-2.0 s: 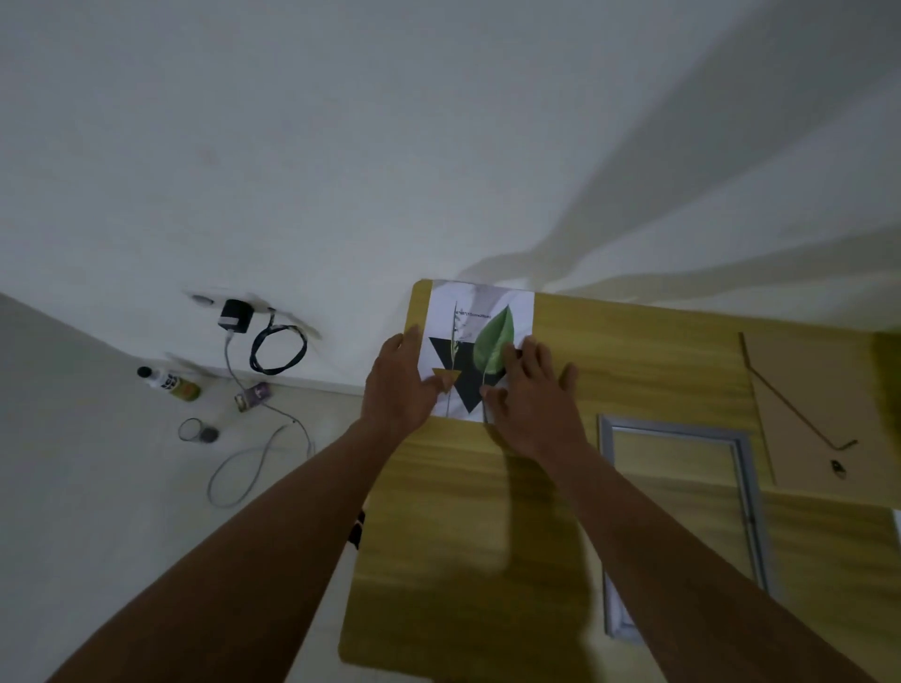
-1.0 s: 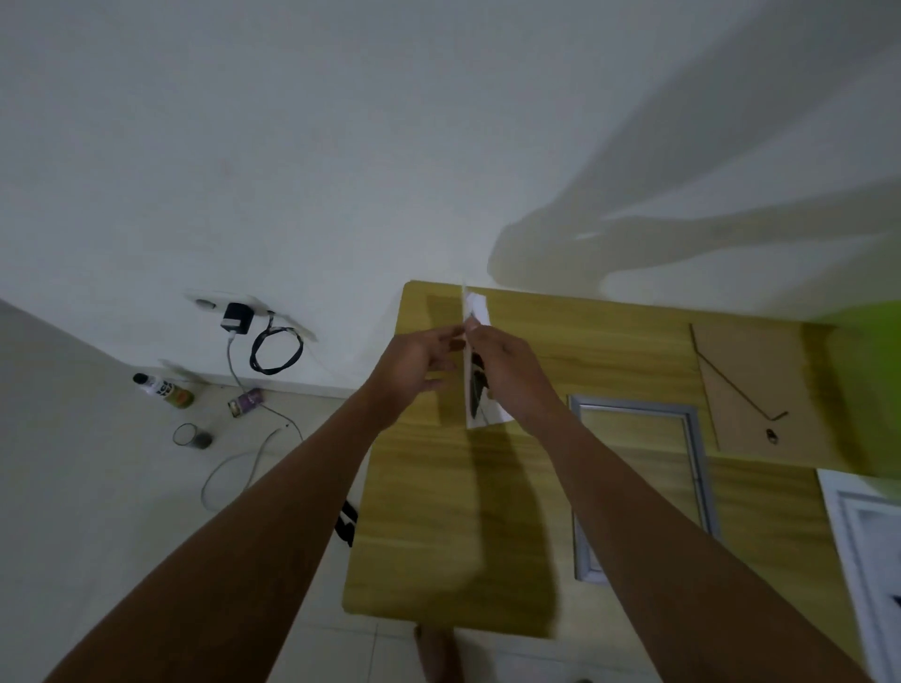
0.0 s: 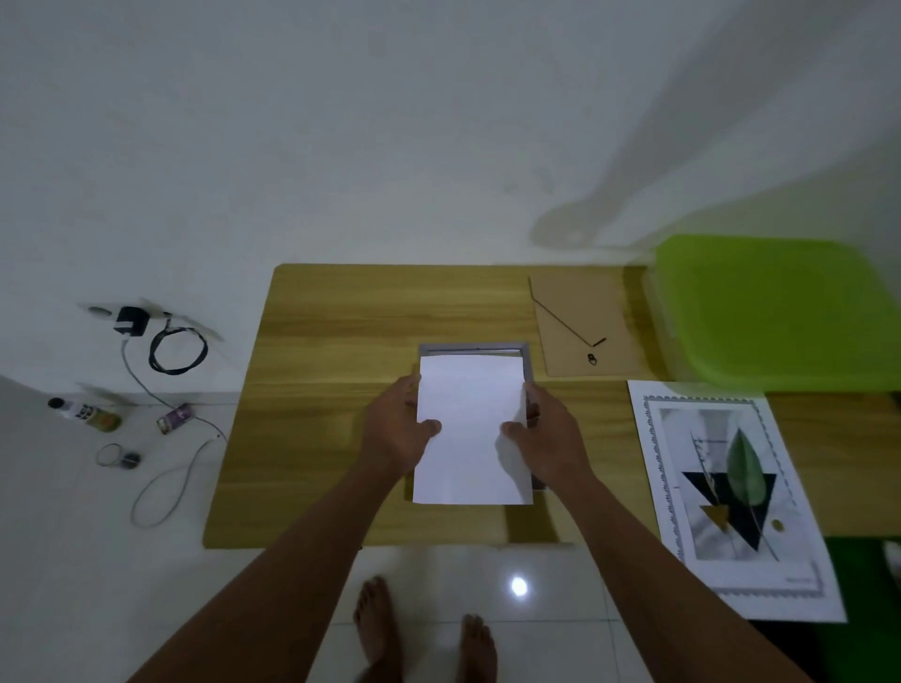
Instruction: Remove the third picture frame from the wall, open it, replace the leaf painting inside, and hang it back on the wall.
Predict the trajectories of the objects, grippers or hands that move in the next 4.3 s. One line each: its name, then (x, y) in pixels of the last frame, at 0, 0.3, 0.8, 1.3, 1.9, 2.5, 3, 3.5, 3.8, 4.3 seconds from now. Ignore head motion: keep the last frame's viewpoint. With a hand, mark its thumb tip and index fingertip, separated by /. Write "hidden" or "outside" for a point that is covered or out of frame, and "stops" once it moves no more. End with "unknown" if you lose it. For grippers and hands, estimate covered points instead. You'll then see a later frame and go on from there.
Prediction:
small leaf print: (472, 428) (480, 429) (475, 424) (479, 412) stops
brown backing board: (587, 321) (587, 321) (587, 321) (587, 321) (587, 321) (582, 321) (582, 319) (553, 330) (492, 398) (482, 417)
left hand: (438, 424)/(425, 380) (453, 428)/(439, 387) (453, 441)/(441, 392) (465, 433)/(452, 381) (459, 437)/(444, 379) (428, 411)/(423, 377) (423, 419)/(422, 373) (423, 421)/(423, 371) (428, 418)/(414, 373) (428, 419)/(421, 372)
right hand: (505, 425)/(516, 406) (511, 419)/(528, 389) (497, 438)/(505, 402) (498, 430)/(506, 395) (498, 428)/(507, 392) (568, 331)/(590, 308) (573, 328)/(587, 329) (548, 329)/(565, 335) (491, 399)/(510, 401) (477, 423)/(499, 406)

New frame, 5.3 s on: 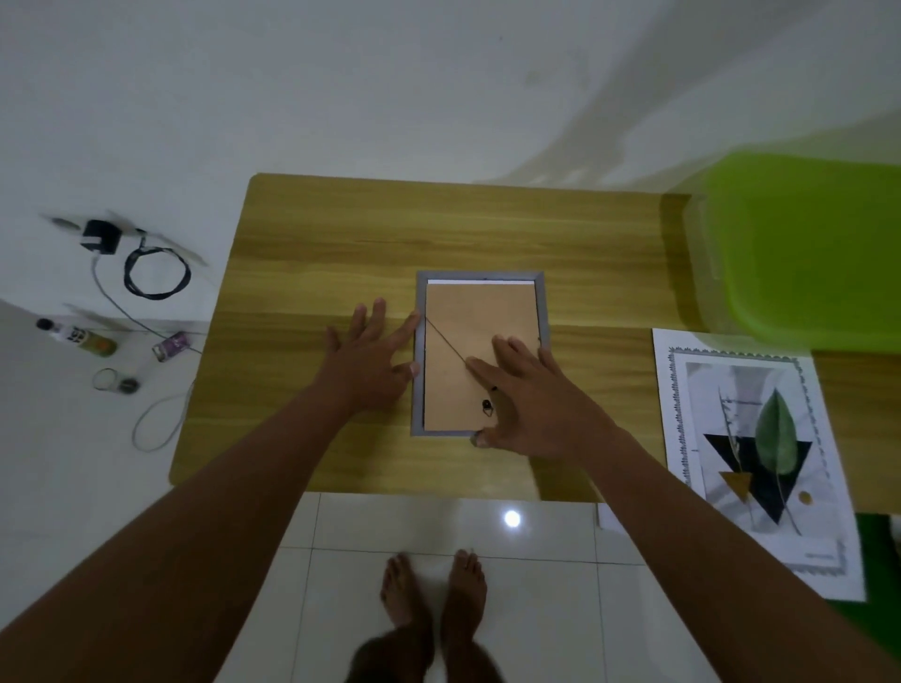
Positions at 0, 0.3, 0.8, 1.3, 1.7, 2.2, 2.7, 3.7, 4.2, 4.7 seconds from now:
right hand: (473, 436)/(473, 351) (468, 395)/(500, 334) (465, 363)/(490, 335) (471, 354)/(492, 340) (472, 395)/(479, 341) (478, 417)/(481, 353) (480, 415)/(478, 361) (484, 358)/(481, 349) (421, 337)/(448, 328) (431, 337)/(450, 321)

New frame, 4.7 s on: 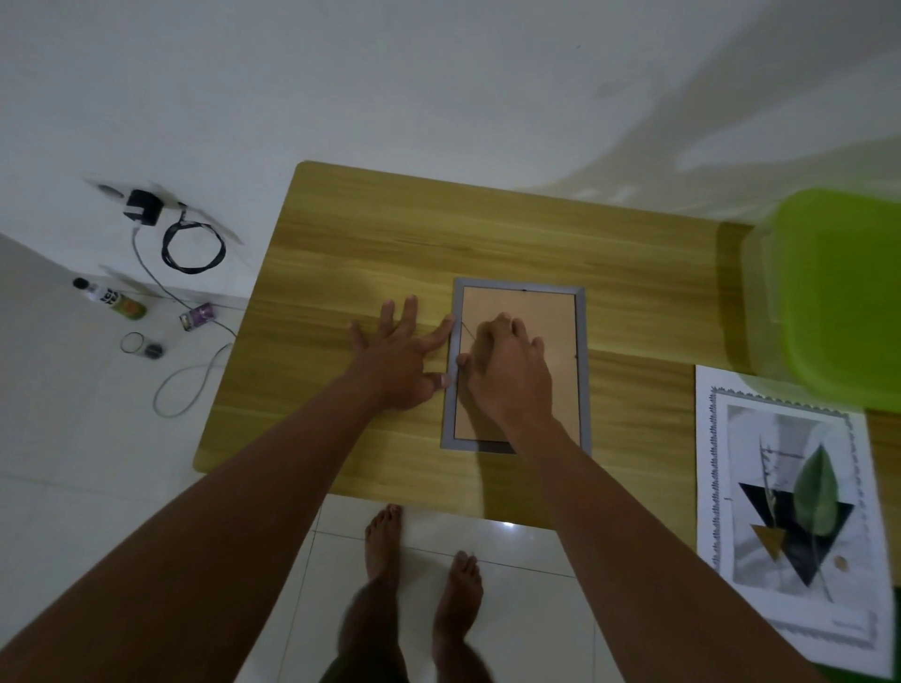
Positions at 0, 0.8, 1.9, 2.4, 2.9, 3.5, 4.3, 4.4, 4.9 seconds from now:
light grey picture frame: (518, 365) (518, 365) (518, 365) (518, 365) (518, 365) (518, 365) (522, 369) (525, 365) (561, 335)
brown backing board: (521, 359) (521, 359) (521, 359) (521, 359) (521, 359) (521, 359) (523, 369) (527, 365) (570, 337)
left hand: (452, 375)/(453, 312) (452, 376)/(458, 300) (452, 377)/(458, 301) (454, 379)/(458, 302) (455, 380)/(461, 302) (456, 379)/(460, 302) (462, 362)/(455, 328) (465, 360)/(468, 331) (522, 354)/(517, 268)
right hand: (466, 352)/(486, 336) (505, 339)/(531, 276) (512, 335)/(548, 288) (524, 365)/(580, 348) (524, 377)/(589, 359) (528, 380)/(579, 361) (536, 388)/(576, 366) (538, 386)/(573, 372) (585, 329)/(585, 313)

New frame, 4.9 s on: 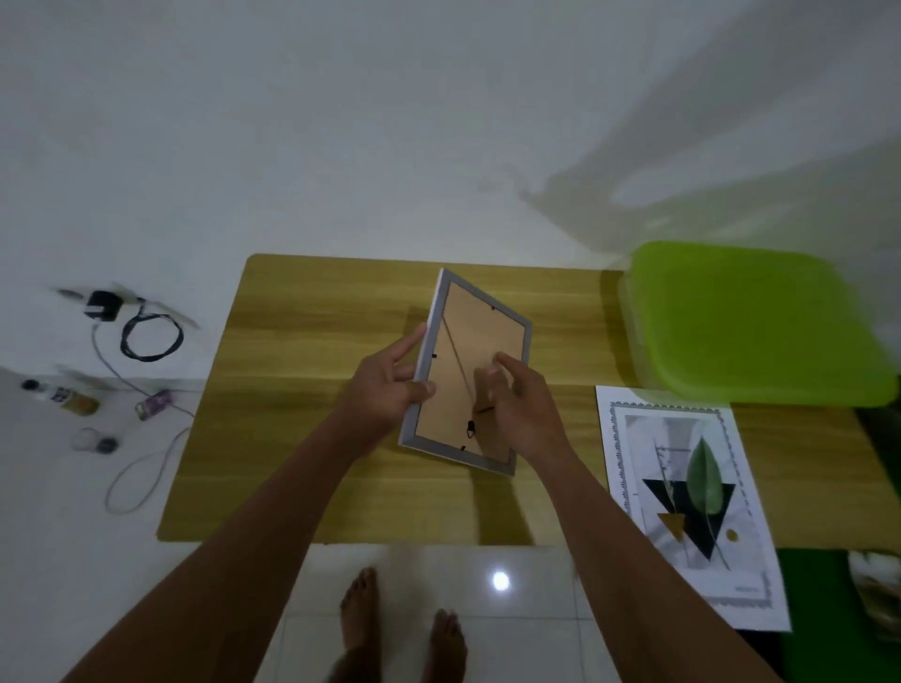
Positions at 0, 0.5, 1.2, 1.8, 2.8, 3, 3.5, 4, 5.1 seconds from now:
small leaf print: hidden (523, 314) (588, 283) hidden hidden hidden hidden hidden hidden
light grey picture frame: (469, 372) (527, 344) (585, 289) hidden hidden hidden hidden hidden hidden
left hand: (437, 390)/(426, 324) (559, 424)/(555, 344) (424, 288)/(426, 67) unknown
right hand: (487, 364)/(491, 353) (545, 321)/(540, 286) (730, 331)/outside unknown

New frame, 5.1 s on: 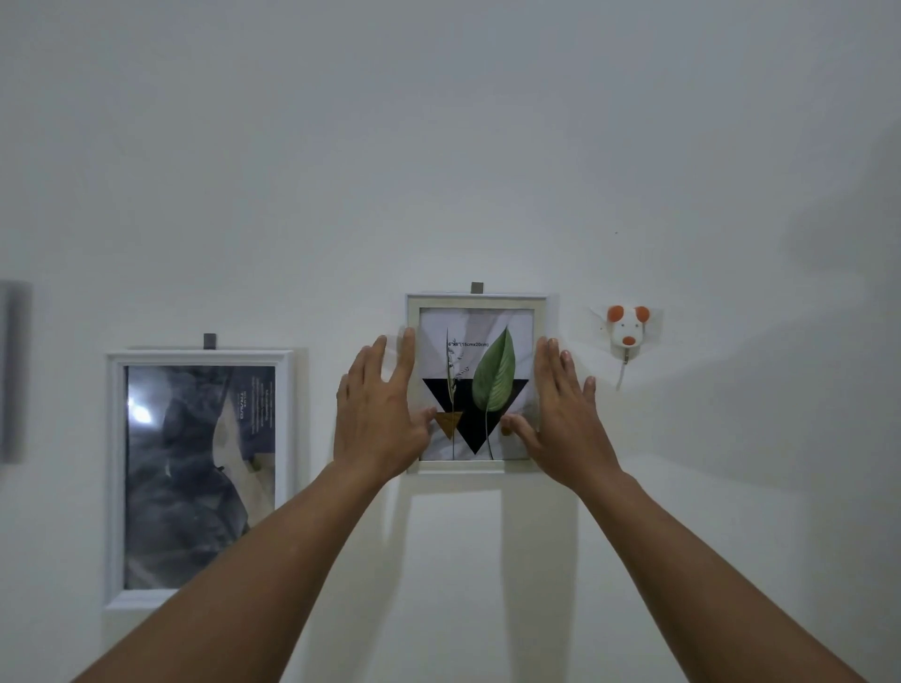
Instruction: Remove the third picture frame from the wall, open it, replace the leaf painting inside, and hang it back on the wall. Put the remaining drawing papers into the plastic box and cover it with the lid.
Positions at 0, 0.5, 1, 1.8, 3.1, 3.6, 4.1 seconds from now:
left hand: (435, 404)/(404, 325) (443, 406)/(396, 327) (443, 403)/(393, 326) (387, 599)/(371, 536) outside outside outside
right hand: (505, 410)/(549, 341) (504, 408)/(551, 340) (503, 402)/(552, 336) (541, 569)/(566, 501) outside outside outside

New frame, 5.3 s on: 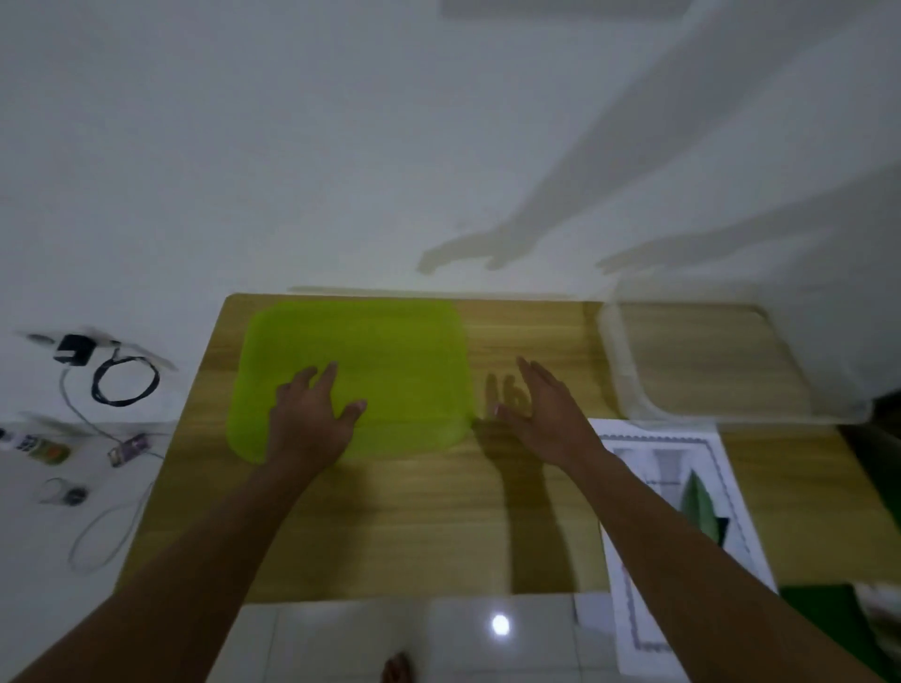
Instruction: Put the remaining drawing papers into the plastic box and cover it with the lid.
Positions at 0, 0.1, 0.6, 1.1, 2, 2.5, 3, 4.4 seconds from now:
stack of drawing papers: (690, 514) (690, 514) (682, 546) (679, 549) (686, 552) (697, 552) (699, 552) (716, 578)
left hand: (362, 407)/(330, 369) (419, 420)/(387, 379) (641, 543)/(598, 502) (650, 536)/(602, 504) (664, 535)/(644, 515) (672, 527)/(652, 506) (668, 527)/(652, 505) (686, 552)/(675, 507)
right hand: (492, 403)/(522, 356) (531, 422)/(557, 368) (723, 557)/(733, 526) (729, 574)/(732, 532) (733, 563)/(742, 512) (749, 556)/(767, 503) (755, 547)/(770, 488) (770, 555)/(812, 472)

